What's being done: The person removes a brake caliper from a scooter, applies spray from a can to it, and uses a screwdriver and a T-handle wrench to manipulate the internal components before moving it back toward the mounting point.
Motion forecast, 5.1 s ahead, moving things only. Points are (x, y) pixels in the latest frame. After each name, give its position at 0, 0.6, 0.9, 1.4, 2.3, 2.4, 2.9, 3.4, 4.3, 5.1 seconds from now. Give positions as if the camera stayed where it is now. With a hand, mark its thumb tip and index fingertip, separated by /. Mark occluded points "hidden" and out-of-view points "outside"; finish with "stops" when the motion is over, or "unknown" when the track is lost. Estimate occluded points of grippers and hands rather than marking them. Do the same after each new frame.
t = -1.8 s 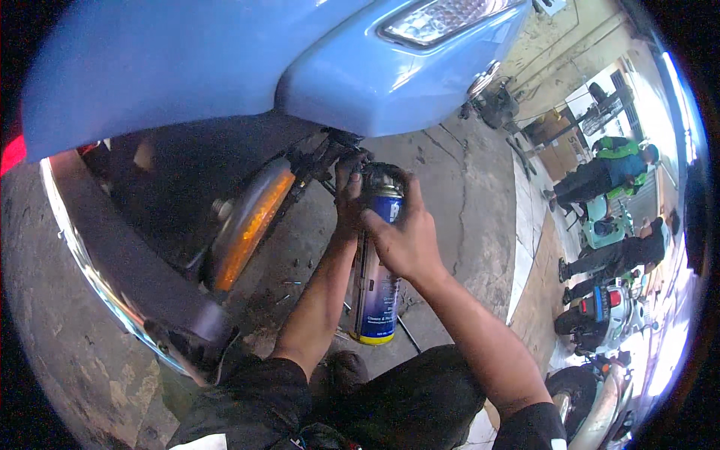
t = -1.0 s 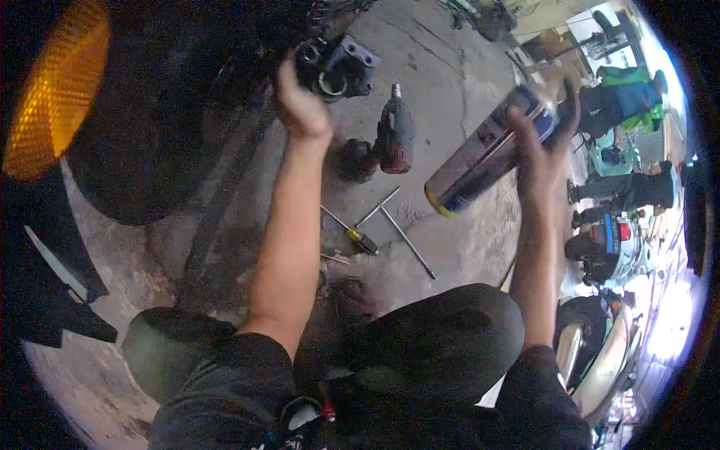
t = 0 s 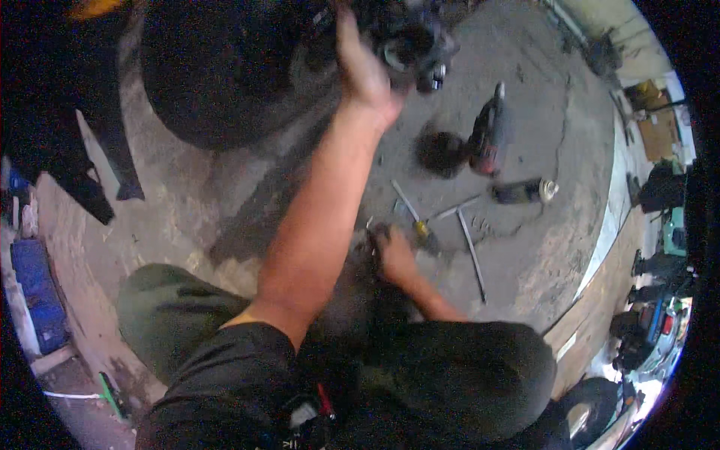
black brake caliper: (414, 51) (412, 49) (420, 54) (426, 53) (450, 67) (451, 67) (449, 71) (461, 75) (447, 70) (444, 82)
metal caliper bracket with pins: (371, 240) (380, 258) (500, 135) (469, 90) (446, 120) (448, 115) (439, 113) (450, 112) (460, 124) (571, 113)
left hand: (341, 7)/outside (346, 11)/(402, 3) (347, 9)/(401, 2) (363, 8)/(412, 7) (412, 20)/(412, 24) (413, 23)/(417, 27) (412, 26)/(423, 37) (416, 28)/(423, 37) (401, 31)/(421, 51) (397, 35)/(418, 38)
right hand: (382, 248)/(379, 235) (428, 194)/(413, 197) (480, 154)/(484, 125) (478, 133)/(469, 88) (450, 135)/(463, 102) (454, 138)/(463, 106) (446, 134)/(453, 105) (455, 143)/(458, 117) (458, 130)/(477, 121) (571, 110)/(546, 121)

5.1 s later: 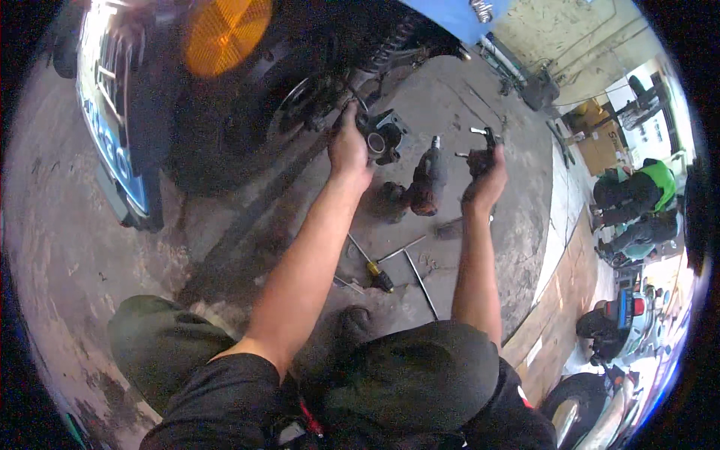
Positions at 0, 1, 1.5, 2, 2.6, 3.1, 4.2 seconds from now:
black brake caliper: (382, 138) (320, 153) (325, 147) (323, 138) hidden hidden (351, 127)
metal caliper bracket with pins: (481, 152) (401, 202) (413, 159) (338, 98) hidden hidden (340, 109)
left hand: (346, 100)/(363, 101) (290, 127)/(329, 123) (347, 166)/(328, 135) (349, 171)/(327, 121) (350, 169)/(321, 118) (367, 165)/(351, 135) (384, 149)/(355, 125)
right hand: (490, 148)/(469, 160) (393, 207)/(392, 200) (411, 167)/(408, 163) (329, 115)/(330, 95) (313, 107)/(319, 88) (317, 105)/(321, 88) (349, 143)/(374, 103)

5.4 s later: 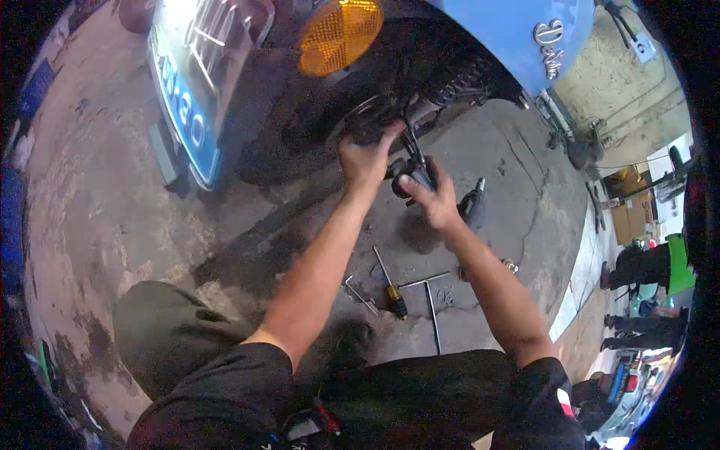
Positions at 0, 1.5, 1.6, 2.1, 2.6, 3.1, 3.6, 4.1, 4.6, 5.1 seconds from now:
black brake caliper: (412, 178) (404, 169) (401, 165) (397, 161) (401, 166) (402, 162) (411, 163) (403, 158) (396, 158) (397, 164)
metal caliper bracket with pins: (367, 127) (404, 116) (417, 111) (411, 101) (410, 110) (397, 103) (364, 123) (357, 121) (371, 96) (393, 101)
left hand: (401, 127)/(382, 119) (419, 113)/(398, 103) (434, 125)/(414, 109) (434, 123)/(412, 102) (415, 114)/(400, 103) (422, 115)/(396, 102) (396, 108)/(380, 101) (394, 100)/(374, 95) (404, 104)/(375, 88) (413, 109)/(385, 94)
right hand: (395, 183)/(409, 169) (397, 188)/(408, 153) (396, 184)/(408, 145) (394, 178)/(409, 150) (391, 183)/(406, 154) (398, 177)/(408, 154) (397, 178)/(407, 153) (394, 170)/(407, 150) (391, 167)/(398, 150) (386, 176)/(402, 149)

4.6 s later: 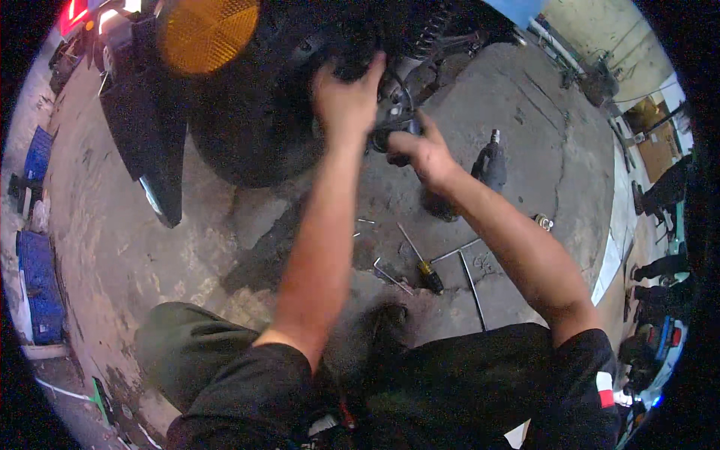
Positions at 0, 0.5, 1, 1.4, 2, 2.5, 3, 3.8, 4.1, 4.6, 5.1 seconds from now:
black brake caliper: (396, 126) (399, 132) (402, 122) (409, 130) (404, 132) (404, 133) (406, 138) (409, 140) (414, 139) (406, 136) (401, 119)
metal caliper bracket with pins: (350, 67) (375, 67) (386, 73) (395, 79) (391, 70) (345, 60) (356, 74) (383, 75) (409, 92) (379, 93) (335, 105)
left hand: (386, 67)/(354, 58) (397, 70)/(366, 62) (388, 74)/(368, 76) (419, 85)/(401, 80) (420, 81)/(398, 72) (392, 51)/(375, 49) (384, 67)/(369, 62) (412, 81)/(384, 70) (432, 115)/(413, 95) (410, 95)/(388, 92) (364, 81)/(344, 94)
right hand: (390, 137)/(398, 117) (388, 148)/(402, 115) (397, 156)/(415, 113) (402, 154)/(417, 109) (399, 150)/(415, 112) (403, 152)/(413, 109) (403, 153)/(411, 113) (404, 158)/(408, 119) (409, 161)/(412, 115) (406, 161)/(415, 113) (392, 157)/(405, 122)

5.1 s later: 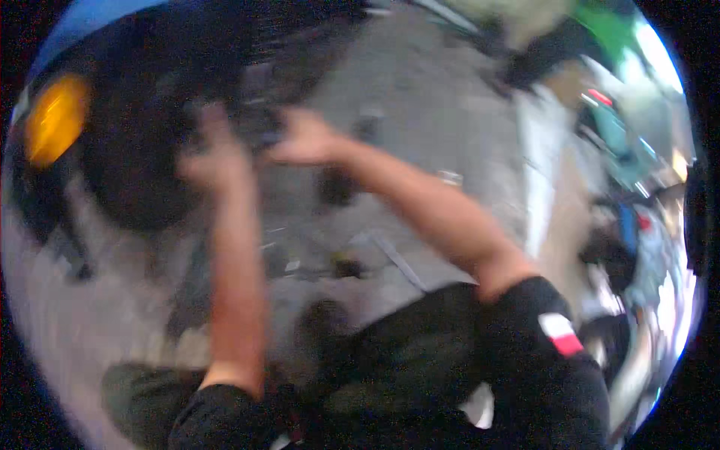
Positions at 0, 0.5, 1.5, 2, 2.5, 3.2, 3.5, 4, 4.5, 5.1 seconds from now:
black brake caliper: (262, 127) (244, 130) (241, 140) (258, 153) (249, 154) (221, 170) (221, 170) (232, 170) (229, 134) (222, 112)
metal caliper bracket with pins: (197, 135) (201, 108) (193, 119) (197, 135) (207, 140) (285, 125) (338, 83) (342, 119) (378, 117) (347, 153)
left hand: (214, 104)/(205, 121) (227, 101)/(203, 97) (219, 103)/(198, 105) (204, 117)/(201, 119) (185, 121)/(207, 135) (228, 103)/(252, 103) (196, 152)/(198, 159) (212, 160)/(251, 142) (212, 123)/(254, 84) (231, 103)/(245, 73)
right hand: (261, 166)/(271, 128) (252, 171)/(262, 125) (250, 176)/(261, 134) (274, 178)/(263, 131) (249, 182)/(261, 127) (290, 130)/(292, 133) (337, 58)/(334, 68) (333, 88)/(335, 102) (380, 93)/(387, 100) (354, 173)/(350, 151)

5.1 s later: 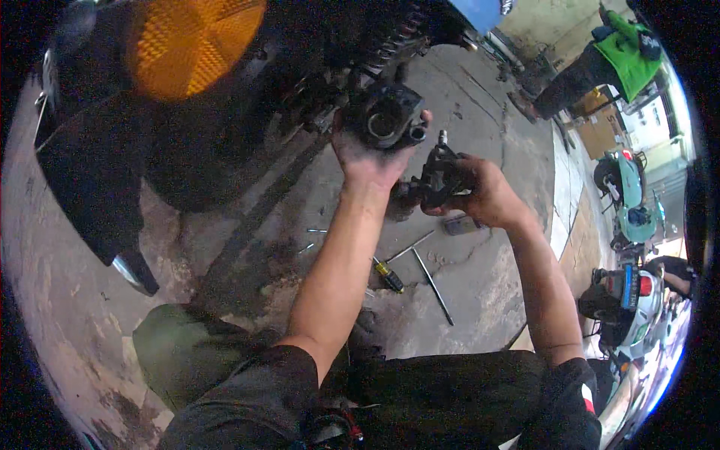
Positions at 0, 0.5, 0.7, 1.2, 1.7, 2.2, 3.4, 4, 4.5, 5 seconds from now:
black brake caliper: (386, 117) (404, 112) (411, 113) (408, 112) (410, 113) (410, 114) (402, 125) (405, 127) (412, 132) (396, 150)
metal caliper bracket with pins: (442, 180) (481, 156) (509, 124) (478, 106) (441, 125) (437, 137) (414, 127) (398, 132) (407, 147) (382, 164)
left hand: (344, 97)/(371, 74) (351, 91)/(380, 75) (352, 90)/(382, 72) (351, 83)/(380, 65) (361, 94)/(385, 76) (371, 100)/(386, 95) (368, 110)/(391, 103) (372, 109)/(391, 104) (376, 109)/(409, 95) (358, 124)/(370, 118)
right hand: (446, 200)/(445, 178) (486, 158)/(497, 163) (517, 129)/(514, 144) (477, 132)/(485, 125) (444, 161)/(451, 145) (433, 169)/(439, 149) (425, 165)/(418, 107) (418, 180)/(407, 142) (449, 150)/(437, 151) (413, 160)/(405, 154)

